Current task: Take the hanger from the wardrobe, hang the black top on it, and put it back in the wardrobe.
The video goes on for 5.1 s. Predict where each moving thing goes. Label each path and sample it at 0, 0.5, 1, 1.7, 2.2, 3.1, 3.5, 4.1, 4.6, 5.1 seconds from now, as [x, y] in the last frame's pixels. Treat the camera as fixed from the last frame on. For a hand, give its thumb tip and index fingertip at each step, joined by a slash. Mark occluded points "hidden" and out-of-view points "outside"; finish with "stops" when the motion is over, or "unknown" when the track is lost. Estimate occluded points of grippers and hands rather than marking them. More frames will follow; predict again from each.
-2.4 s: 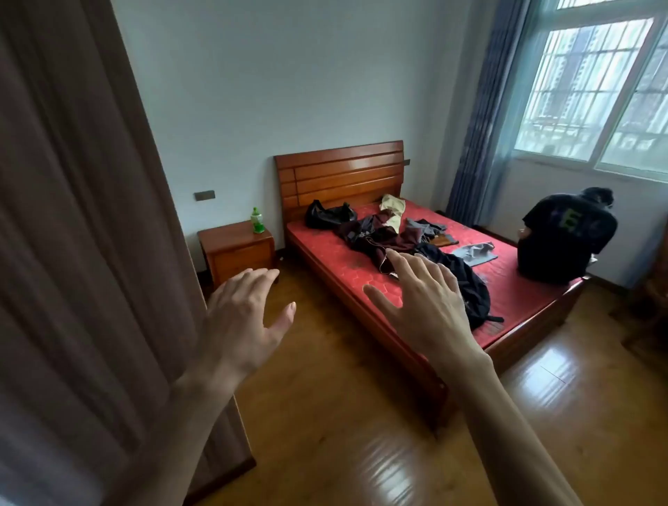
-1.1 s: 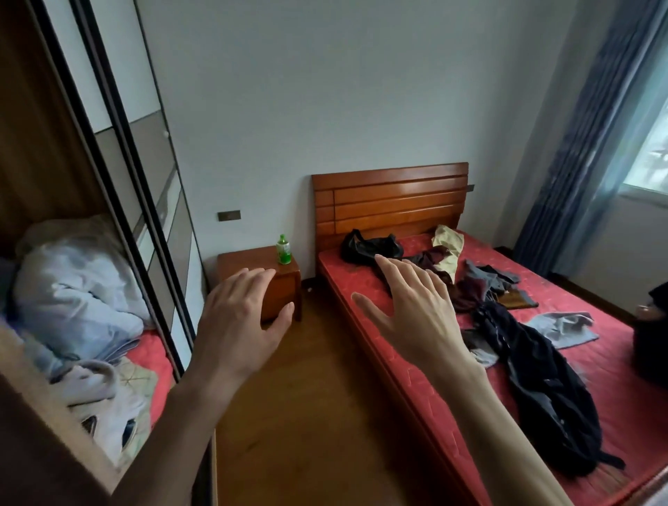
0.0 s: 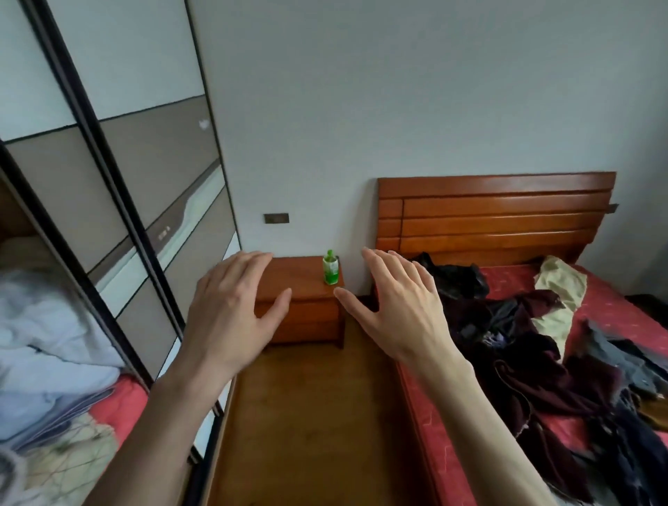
blue wire hanger: hidden hidden hidden hidden hidden hidden hidden hidden outside [15, 188]
left hand: [287, 289]/[268, 258] [185, 262]/[158, 243] outside outside unknown
right hand: [339, 285]/[364, 248] [233, 231]/[243, 200] [44, 226]/[48, 184] outside unknown

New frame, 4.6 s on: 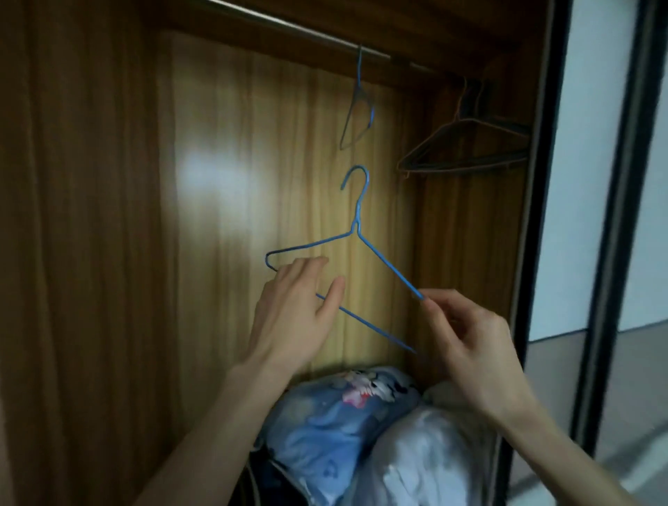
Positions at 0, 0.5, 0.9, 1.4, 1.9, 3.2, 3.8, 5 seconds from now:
blue wire hanger: [353, 271] [572, 449] outside hidden hidden hidden hidden hidden
left hand: [340, 277]/[327, 262] [518, 454]/[495, 414] outside unknown
right hand: [425, 304]/[412, 303] outside unknown

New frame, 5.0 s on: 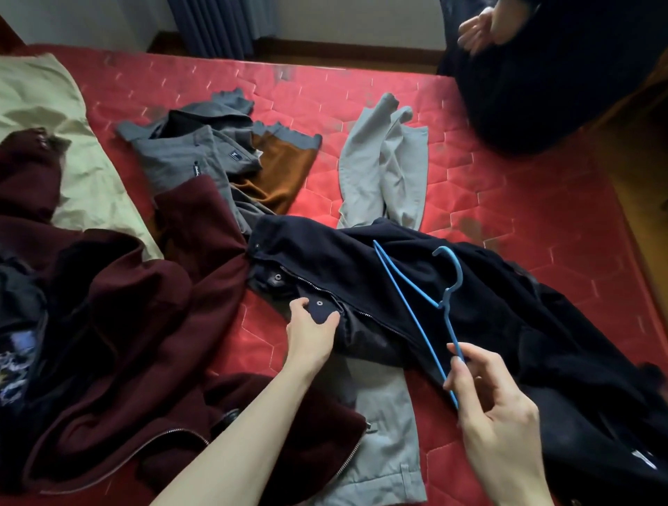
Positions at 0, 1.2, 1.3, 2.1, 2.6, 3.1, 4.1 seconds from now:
blue wire hanger: [430, 313] [467, 264] [463, 275] hidden hidden hidden hidden
black zip-up top: [480, 323] [653, 438] outside hidden hidden hidden hidden
left hand: [336, 312]/[309, 302] [572, 386]/outside [579, 366]/[586, 423] unknown
right hand: [454, 369]/[448, 352] [455, 339]/[451, 341] [466, 352]/[460, 349] unknown

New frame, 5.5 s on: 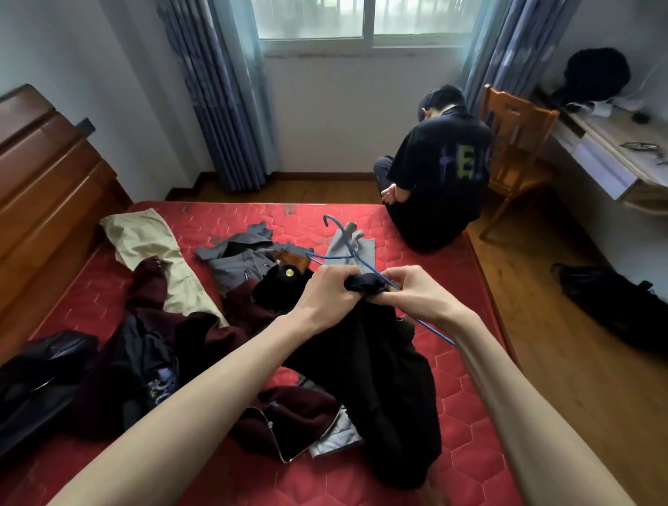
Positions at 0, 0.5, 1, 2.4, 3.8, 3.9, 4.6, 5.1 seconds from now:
blue wire hanger: [357, 263] [409, 226] [410, 246] [366, 124] [443, 224] [465, 240] [347, 224] [333, 213]
black zip-up top: [371, 370] [377, 346] [367, 343] [313, 285] [372, 271] [375, 275] [314, 318] [328, 319]
left hand: [362, 288]/[359, 296] [333, 305]/[318, 317] [346, 244]/[345, 265] [249, 179]/[248, 193] [323, 319]/[320, 332] [304, 321]/[306, 333] [328, 230]/[337, 240] [292, 273]/[283, 257]
right hand: [367, 298]/[365, 292] [399, 247]/[401, 254] [396, 261]/[399, 265] [373, 158]/[389, 192] [440, 93]/[428, 108] [456, 118]/[445, 132] [337, 265]/[334, 229] [335, 238]/[354, 253]

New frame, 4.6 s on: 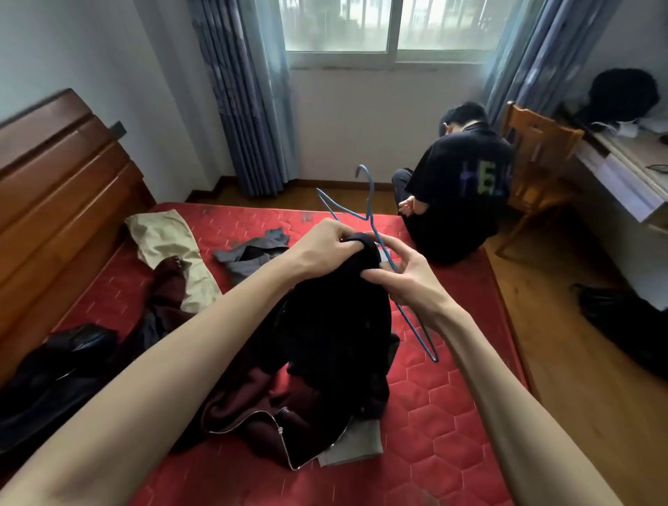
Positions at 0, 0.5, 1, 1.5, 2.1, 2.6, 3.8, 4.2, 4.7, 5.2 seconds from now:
blue wire hanger: [376, 238] [364, 227] [446, 200] [504, 233] [385, 251] [437, 202] [627, 133] [576, 137] [554, 174] [519, 221]
black zip-up top: [339, 329] [352, 330] [406, 306] [422, 299] [388, 354] [413, 331] [467, 296] [436, 299] [411, 324] [406, 323]
left hand: [357, 243]/[365, 253] [317, 283]/[309, 266] [328, 315]/[316, 314] [355, 266]/[362, 267] [407, 282]/[412, 288] [382, 279]/[390, 260] [385, 202]/[390, 222] [342, 195]/[348, 211] [335, 289]/[331, 281] [335, 240]/[341, 243]
right hand: [364, 278]/[362, 242] [364, 251]/[383, 267] [436, 221]/[438, 230] [484, 244]/[488, 261] [410, 305]/[411, 304] [439, 240]/[443, 249] [585, 175]/[577, 168] [540, 183]/[534, 179] [524, 206]/[523, 205] [488, 245]/[494, 250]

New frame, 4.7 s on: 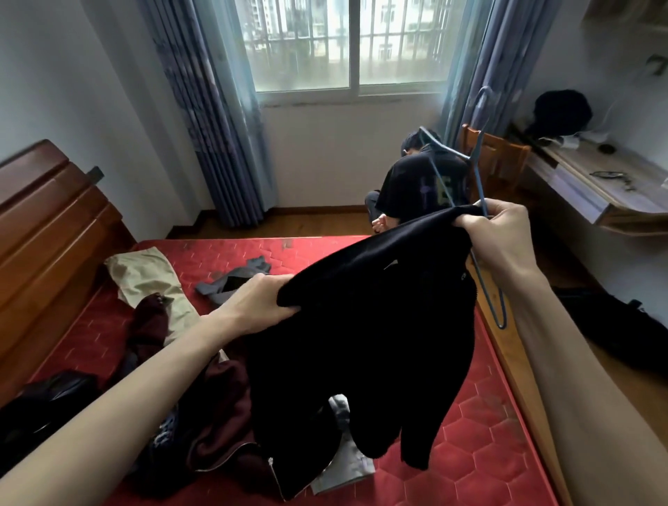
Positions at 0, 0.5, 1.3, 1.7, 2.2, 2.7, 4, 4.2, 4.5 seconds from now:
blue wire hanger: [472, 193] [457, 233] [406, 282] [427, 297] [359, 319] [377, 313] [296, 294] [270, 292] [259, 284]
black zip-up top: [371, 334] [369, 334] [323, 374] [317, 375] [322, 385] [333, 362] [308, 361] [310, 354] [300, 340]
left hand: [302, 309]/[297, 301] [298, 264]/[304, 266] [309, 259]/[300, 271] [298, 256]/[291, 270] [337, 286]/[332, 288] [325, 295]/[332, 290] [228, 263]/[220, 273] [206, 266]/[197, 279] [202, 280]/[187, 297]
right hand: [454, 221]/[453, 220] [434, 257]/[441, 260] [407, 246]/[404, 266] [425, 255]/[433, 281] [353, 283]/[357, 300] [362, 276]/[362, 296] [346, 321]/[330, 301] [361, 307]/[345, 279] [366, 268]/[373, 252]

